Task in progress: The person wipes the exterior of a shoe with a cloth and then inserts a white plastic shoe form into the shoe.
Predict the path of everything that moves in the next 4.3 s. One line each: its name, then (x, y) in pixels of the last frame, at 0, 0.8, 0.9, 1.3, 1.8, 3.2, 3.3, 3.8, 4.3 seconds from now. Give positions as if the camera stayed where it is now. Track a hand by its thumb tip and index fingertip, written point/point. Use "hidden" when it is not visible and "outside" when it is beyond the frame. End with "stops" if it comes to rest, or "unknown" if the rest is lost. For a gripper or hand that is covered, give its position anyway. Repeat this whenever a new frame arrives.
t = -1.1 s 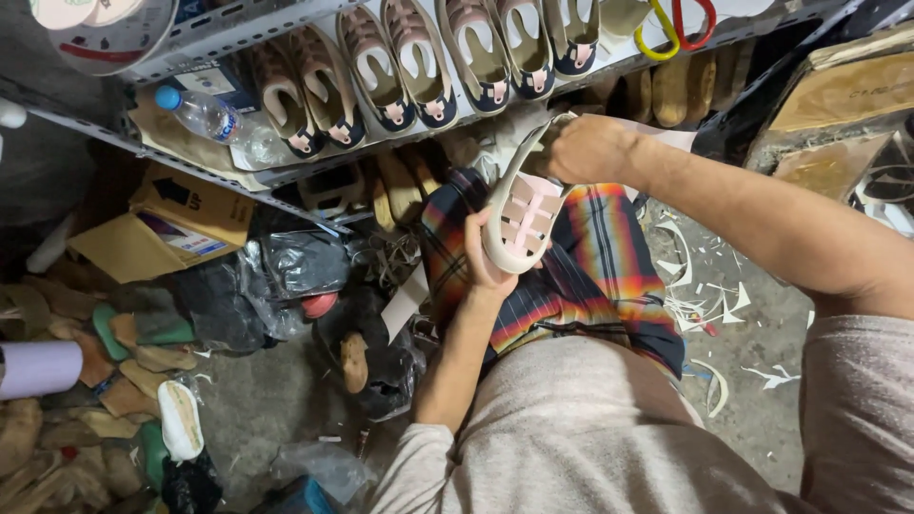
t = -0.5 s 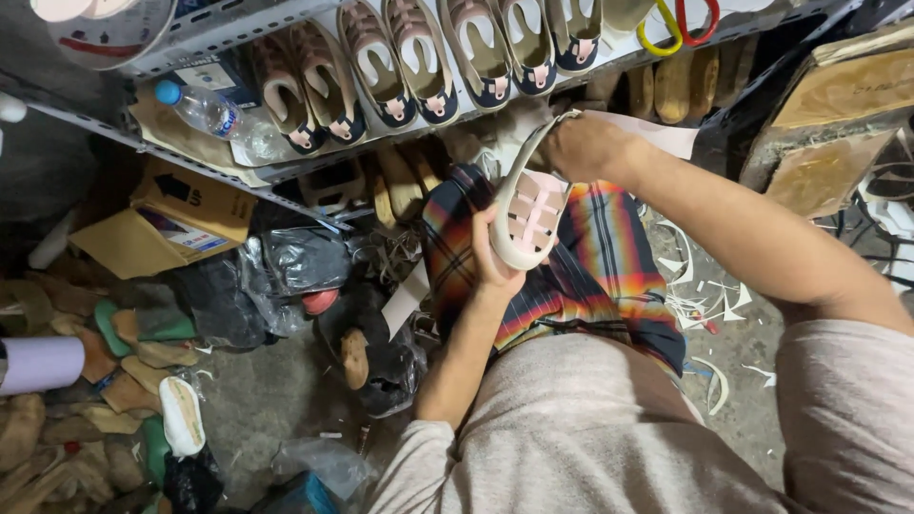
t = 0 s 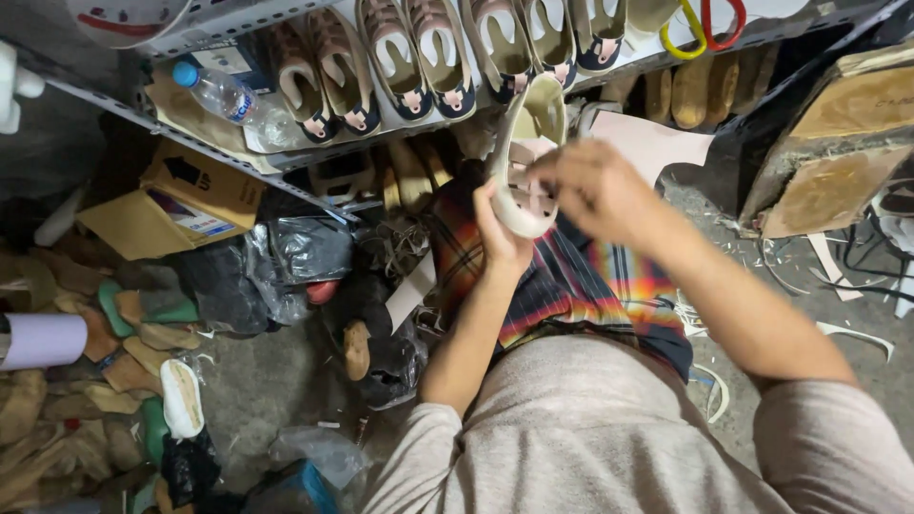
cream and pink strapped shoe with navy heel: (528, 157) (513, 163) (516, 165) (518, 167) (522, 165) (522, 171) (525, 177) (527, 185) (516, 170)
left hand: (492, 177)/(508, 172) (466, 168)/(487, 152) (468, 171)/(481, 155) (482, 182)/(482, 164) (485, 182)/(486, 165) (474, 166)/(509, 159) (482, 169)/(515, 161) (485, 182)/(511, 171) (499, 188)/(520, 179)
right hand: (557, 187)/(530, 182) (592, 217)/(597, 182) (597, 217)/(606, 166) (601, 202)/(617, 147) (606, 200)/(623, 144) (595, 142)/(586, 127) (592, 114)/(576, 105) (581, 127)/(551, 138) (589, 128)/(571, 119)

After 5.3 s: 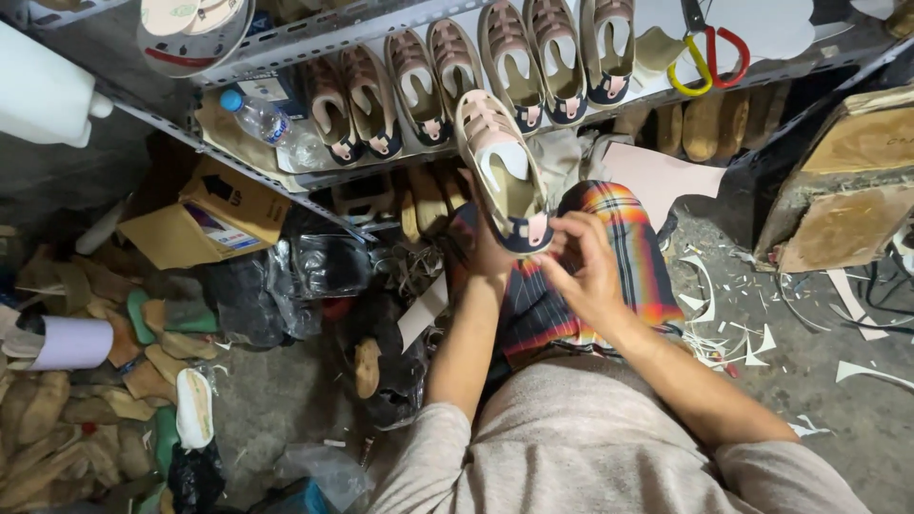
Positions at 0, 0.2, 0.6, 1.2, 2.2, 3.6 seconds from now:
cream and pink strapped shoe with navy heel: (503, 171) (503, 172) (506, 170) (517, 174) (528, 173) (671, 22)
left hand: (455, 164)/(509, 150) (459, 162)/(513, 150) (454, 182)/(502, 172) (435, 219)/(480, 209) (491, 144)/(530, 152) (485, 253)/(501, 238)
right hand: (539, 257)/(556, 221) (537, 259)/(552, 226) (534, 259)/(549, 225) (561, 230)/(563, 199) (559, 228)/(569, 186) (658, 85)/(674, 64)

